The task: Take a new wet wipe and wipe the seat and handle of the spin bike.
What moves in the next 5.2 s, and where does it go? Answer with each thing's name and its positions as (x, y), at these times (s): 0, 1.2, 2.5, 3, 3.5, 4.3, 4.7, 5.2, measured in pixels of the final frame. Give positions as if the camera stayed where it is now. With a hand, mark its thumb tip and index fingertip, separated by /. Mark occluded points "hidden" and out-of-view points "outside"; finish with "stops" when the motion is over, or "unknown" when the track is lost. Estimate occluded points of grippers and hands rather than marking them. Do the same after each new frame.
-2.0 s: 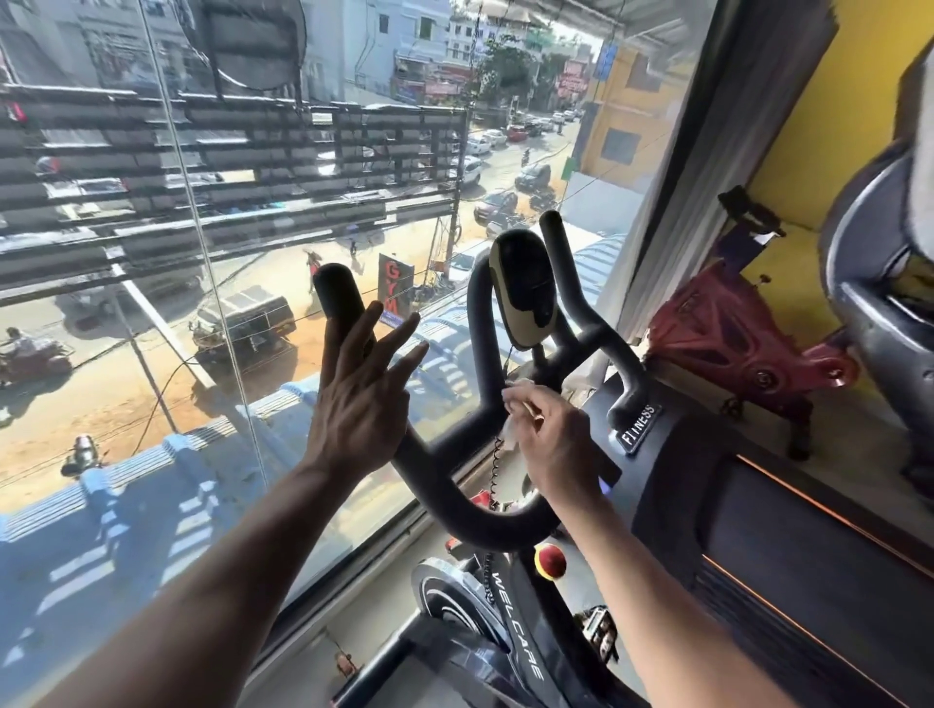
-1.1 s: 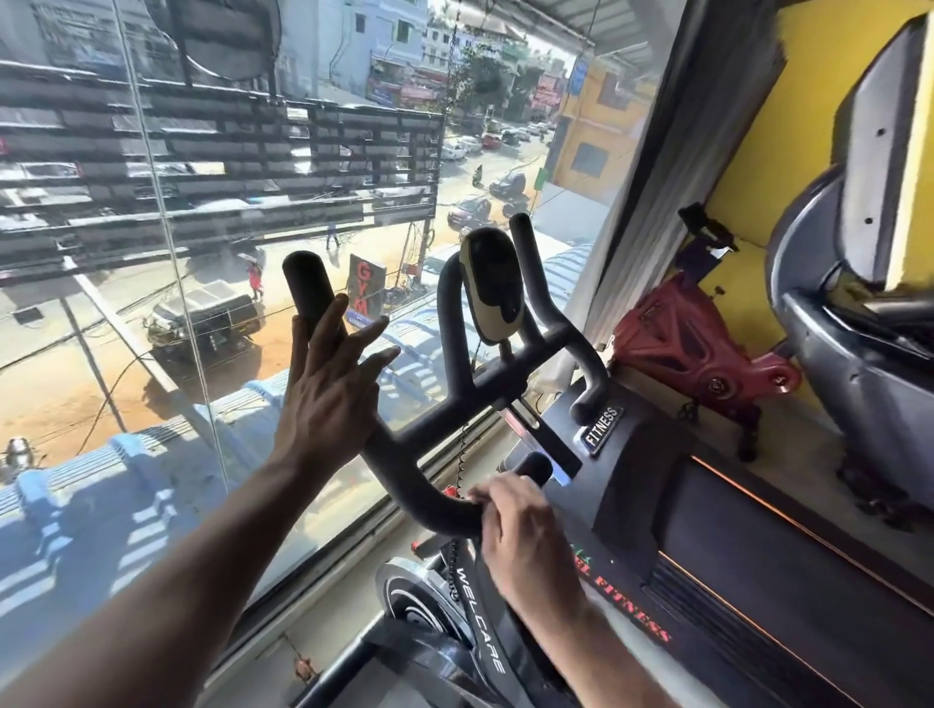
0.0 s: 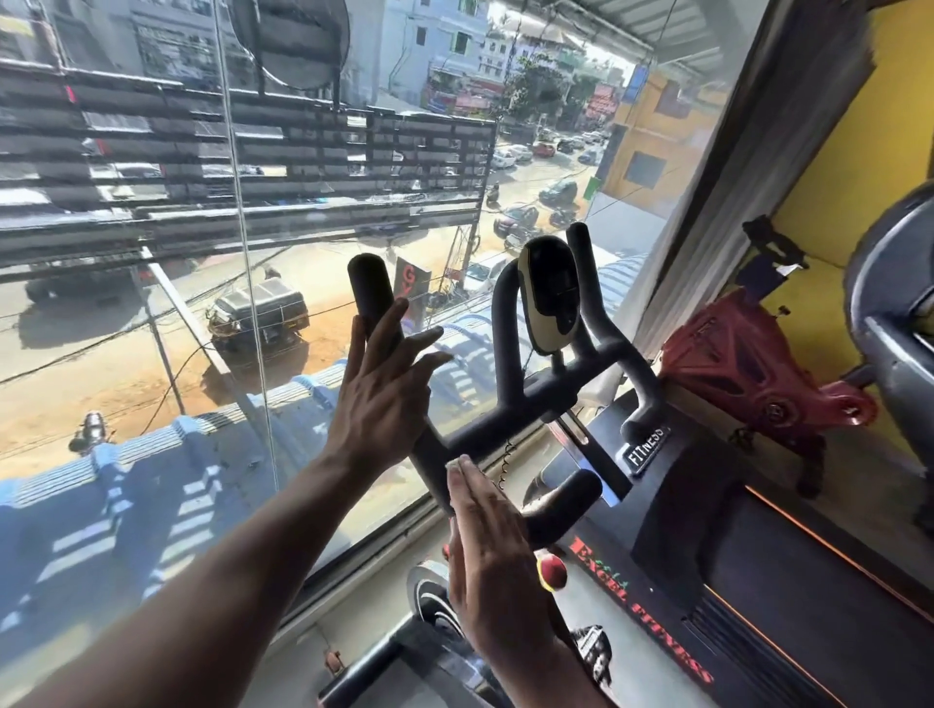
white wet wipe: (457, 466) (526, 502) (587, 494) (494, 547) (467, 498) (466, 433) (570, 429) (541, 439)
left hand: (415, 381)/(439, 354) (413, 376)/(435, 356) (416, 378)/(435, 367) (417, 373)/(426, 352) (418, 375)/(429, 357) (411, 366)/(426, 343) (448, 378)/(434, 352) unknown
right hand: (457, 526)/(458, 471) (588, 507)/(537, 496) (605, 472)/(577, 461) (495, 512)/(489, 507) (453, 529)/(445, 501) (472, 450)/(458, 417) (584, 416)/(569, 406) unknown

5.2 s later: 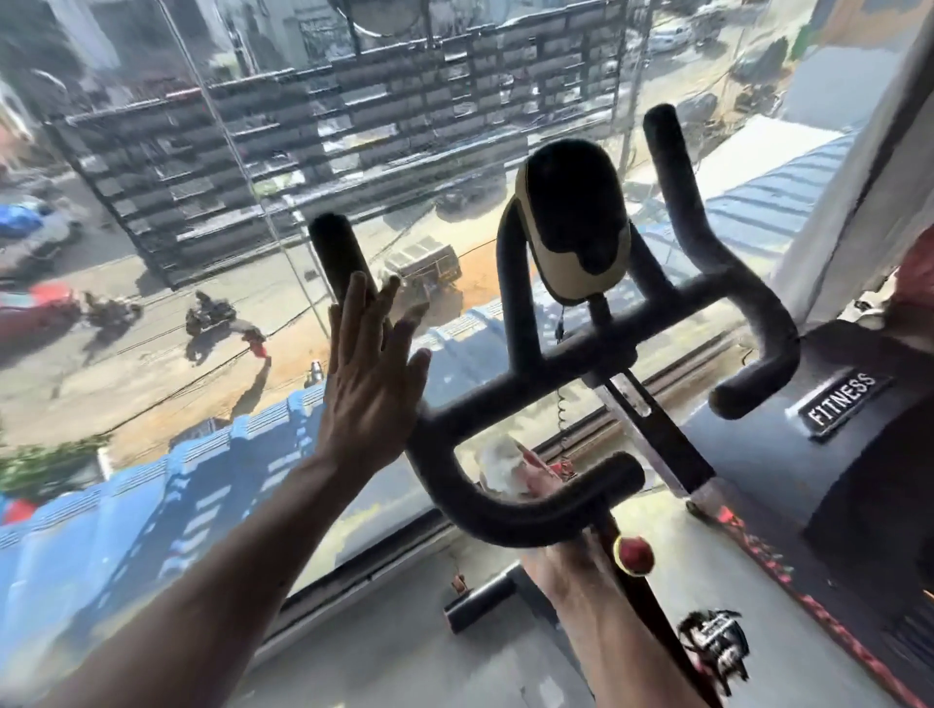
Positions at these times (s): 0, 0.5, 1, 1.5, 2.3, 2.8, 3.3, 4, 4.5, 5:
white wet wipe: (557, 412) (525, 422) (499, 431) (548, 403) (613, 535) (377, 383) (349, 337) (355, 328) (320, 209) hidden

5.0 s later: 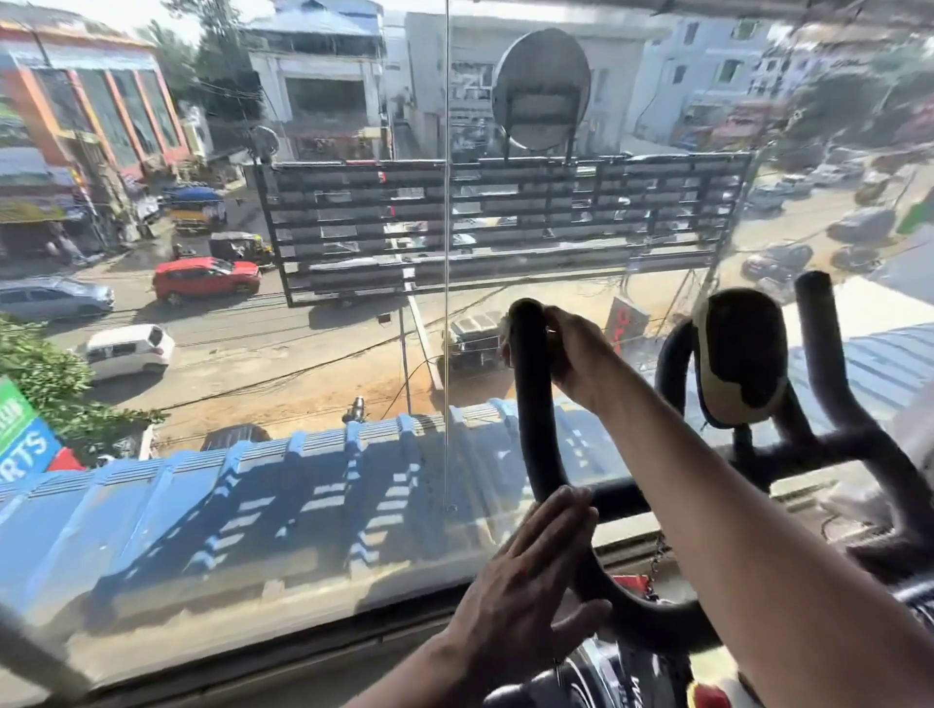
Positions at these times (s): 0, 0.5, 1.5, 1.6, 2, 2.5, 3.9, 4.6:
left hand: (606, 598)/(587, 507) (556, 599)/(581, 525) (547, 349)/(567, 328) (545, 349)/(566, 330) (546, 353)/(567, 325) (549, 350)/(568, 326) (574, 437)/(578, 375) (675, 472)/(643, 409)
right hand: (531, 319)/(505, 337) (544, 308)/(501, 359) (543, 372)/(522, 449) (550, 408)/(539, 434) (524, 516)/(510, 497) (550, 514)/(548, 490) (641, 439)/(678, 436) (672, 319)/(686, 331)

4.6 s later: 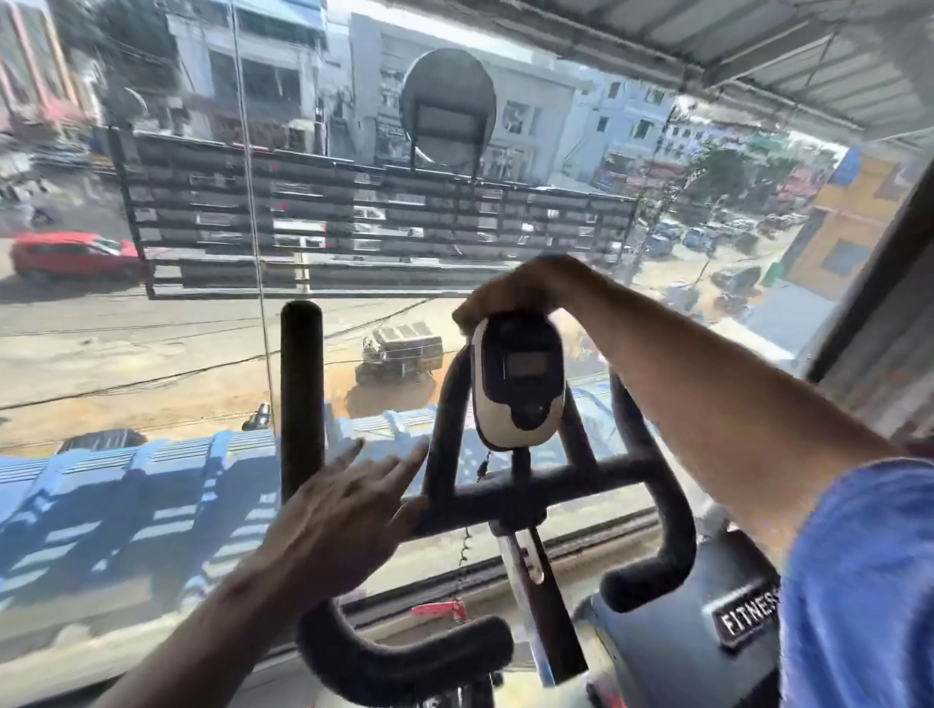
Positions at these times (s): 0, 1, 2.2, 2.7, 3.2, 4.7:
white wet wipe: hidden (573, 401) (515, 358) (486, 429) (537, 341) (517, 540)
left hand: (430, 496)/(425, 426) (483, 467)/(439, 372) (469, 492)/(446, 399) (410, 497)/(386, 425) (414, 494)/(396, 423) (438, 554)/(468, 466)
right hand: (468, 335)/(484, 349) (585, 414)/(573, 400) (524, 395)/(531, 345) (504, 482)/(487, 439) (495, 392)/(544, 335) (515, 550)/(518, 550)

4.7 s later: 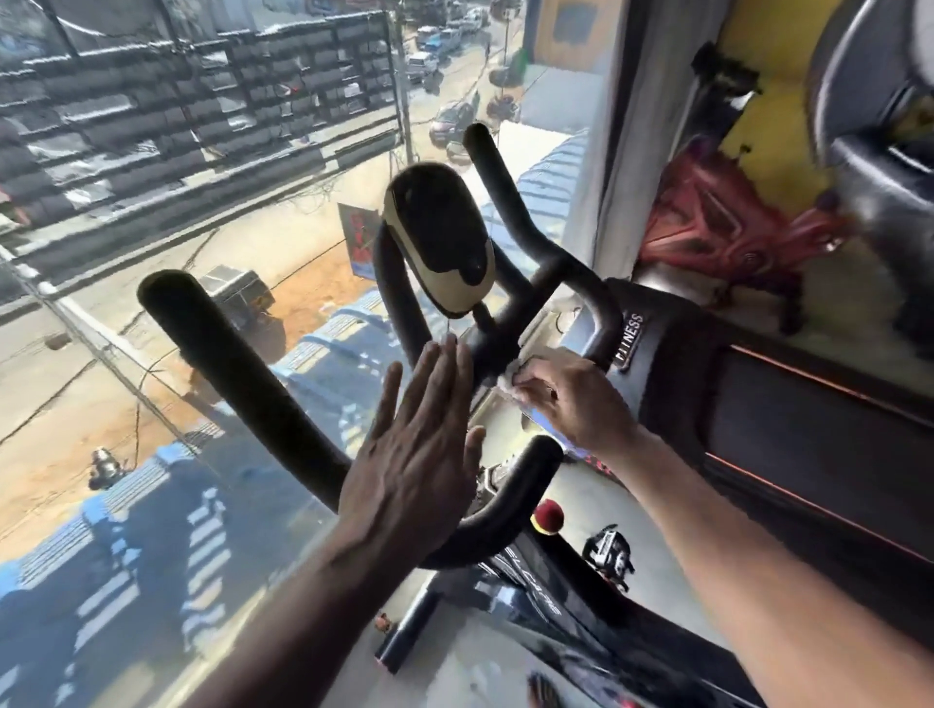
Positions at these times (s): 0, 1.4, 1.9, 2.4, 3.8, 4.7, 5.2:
white wet wipe: (512, 381) outside hidden hidden hidden hidden hidden
left hand: (475, 428)/(457, 344) outside unknown
right hand: (515, 389)/(516, 387) outside unknown

